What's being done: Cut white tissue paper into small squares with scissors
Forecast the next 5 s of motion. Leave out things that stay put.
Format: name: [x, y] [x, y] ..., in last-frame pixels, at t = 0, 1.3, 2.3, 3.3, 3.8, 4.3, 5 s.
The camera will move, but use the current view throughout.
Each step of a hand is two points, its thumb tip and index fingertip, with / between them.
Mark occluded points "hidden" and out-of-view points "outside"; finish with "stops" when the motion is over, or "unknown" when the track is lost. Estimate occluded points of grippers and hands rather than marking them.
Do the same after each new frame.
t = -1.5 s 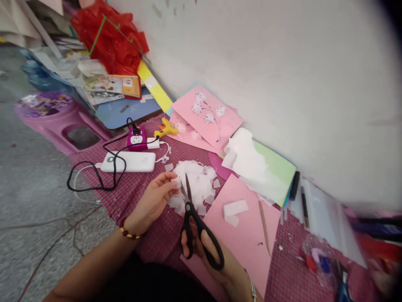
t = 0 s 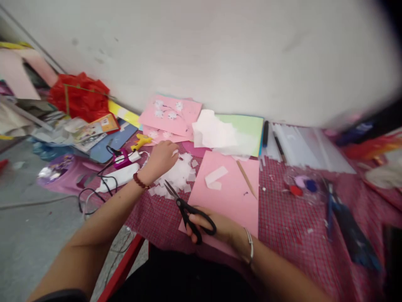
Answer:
black-handled scissors: [184, 207] [182, 196] [199, 208] stops
white tissue strip: [216, 174] hidden [169, 178] [184, 189] [182, 183] [182, 177] [146, 180]
left hand: [182, 157]/[183, 157] [156, 175]/[159, 163] [157, 182]/[154, 184] [168, 176]/[163, 162] [175, 182]/[178, 188] [181, 183]/[180, 189] [144, 181]/[143, 186]
right hand: [189, 216]/[187, 232] [182, 211]/[179, 211] [214, 209]/[205, 197] [178, 181]/[176, 172] [179, 179]/[180, 180] [183, 177]/[182, 184] [227, 178]/[226, 167]

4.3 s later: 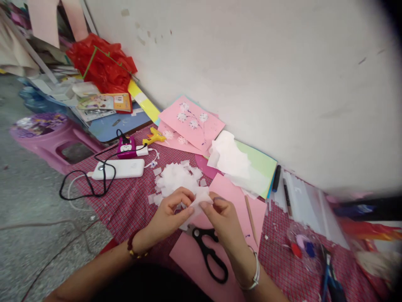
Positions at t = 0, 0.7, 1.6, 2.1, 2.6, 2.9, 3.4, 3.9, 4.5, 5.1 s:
black-handled scissors: [199, 236] [199, 236] [219, 234] [208, 229] [197, 223] [189, 219] [189, 214] [185, 215] [186, 211] [182, 212]
white tissue strip: [197, 201] [152, 187] [151, 183] [159, 183] [161, 180] [169, 187] [169, 191] [164, 187] stops
white tissue strip: hidden [229, 216] [215, 206] stops
left hand: [196, 209]/[192, 215] [152, 189]/[148, 193] [148, 186]/[144, 189] [161, 186]/[157, 190] [163, 183]/[160, 189] [170, 189]/[167, 193] [169, 192]/[167, 195] [165, 189]/[161, 194] [168, 192]/[166, 196] [166, 189]/[164, 192]
right hand: [201, 203]/[198, 211] [239, 215]/[239, 202] [228, 256]/[219, 228] unknown

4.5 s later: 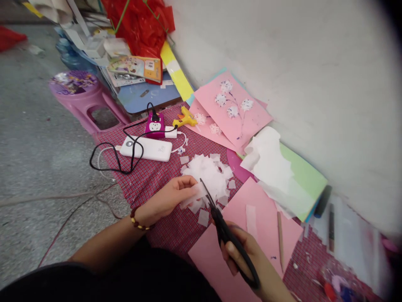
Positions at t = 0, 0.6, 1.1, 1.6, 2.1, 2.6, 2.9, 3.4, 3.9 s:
black-handled scissors: [219, 221] [217, 224] [217, 218] [216, 225] [217, 222] [217, 218] [228, 219] [217, 226] [218, 225]
white tissue strip: [198, 190] [196, 186] [196, 188] [193, 183] [193, 188] [192, 187] [192, 176] [192, 186] [192, 187]
left hand: [199, 192]/[195, 194] [198, 187]/[193, 188] [198, 190]/[194, 192] [194, 188]/[189, 191] [194, 192]/[190, 195] [191, 191]/[196, 190] [191, 181]/[198, 177] [193, 190]/[188, 193] [195, 191]/[188, 196]
right hand: [225, 240]/[213, 230] [228, 250]/[211, 234] [223, 236]/[214, 230] [228, 251]/[211, 232] [222, 242]/[212, 227] [247, 241]/[208, 232] [256, 242]/[219, 231] [225, 248]/[215, 232] [215, 238]/[211, 225]

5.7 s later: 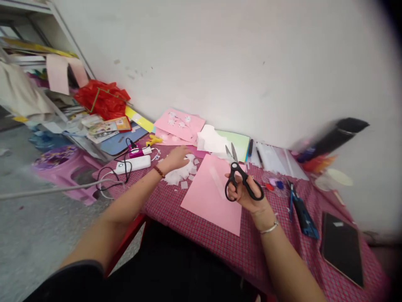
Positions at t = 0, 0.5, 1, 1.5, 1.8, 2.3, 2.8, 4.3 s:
black-handled scissors: [236, 169] [249, 167] [244, 168] [232, 171] [201, 176] [198, 177] [193, 172] [188, 171]
white tissue strip: [216, 179] [216, 179] [224, 179] [204, 165] [182, 165] [180, 175] [181, 174] [178, 167]
left hand: [188, 161]/[193, 157] [217, 181]/[220, 181] [214, 181]/[220, 181] [204, 166]/[205, 166] [179, 166]/[182, 164] [177, 174]/[183, 169] [177, 172]/[183, 167] [175, 161]/[175, 167]
right hand: [248, 176]/[229, 176] [256, 173]/[241, 175] [251, 174]/[237, 175] [239, 180]/[227, 174] [208, 183]/[198, 179] [198, 185]/[192, 176] [197, 172]/[195, 182] [191, 172]/[188, 178]

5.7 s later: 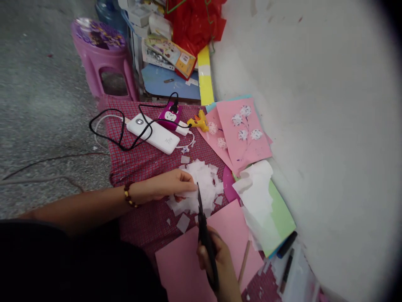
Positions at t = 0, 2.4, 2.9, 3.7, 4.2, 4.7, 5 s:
black-handled scissors: [203, 226] [219, 265] [203, 268] [219, 251] [221, 258] [223, 264] [224, 267]
left hand: [198, 190]/[187, 193] [215, 171]/[214, 169] [220, 250]/[225, 248] [199, 146]/[201, 148] [185, 163]/[188, 165] [214, 159]/[211, 157] [204, 166]/[204, 160]
right hand: [199, 243]/[196, 227] outside/[210, 270] outside/[197, 277] [227, 284]/[207, 250] [224, 283]/[208, 260] stops

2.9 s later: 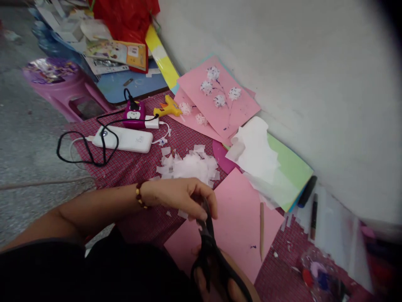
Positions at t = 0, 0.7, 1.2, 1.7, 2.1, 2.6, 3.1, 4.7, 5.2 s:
black-handled scissors: [209, 245] [220, 225] [222, 231] [226, 235] [228, 238] [224, 235] [227, 230] [231, 230] [232, 229]
left hand: [208, 224]/[217, 221] [169, 133]/[175, 133] [164, 155]/[167, 156] [188, 138]/[186, 137] [188, 150]/[187, 145] [190, 138]/[190, 130] [174, 122]/[174, 116] [207, 187]/[210, 184] [196, 172]/[197, 173]
right hand: [234, 283]/[206, 255] [233, 252]/[211, 228] [231, 253]/[212, 236] [231, 255]/[214, 237] [230, 255]/[213, 237] [225, 248]/[213, 240] [232, 249]/[216, 236] [234, 253]/[215, 232] [237, 250]/[214, 229]

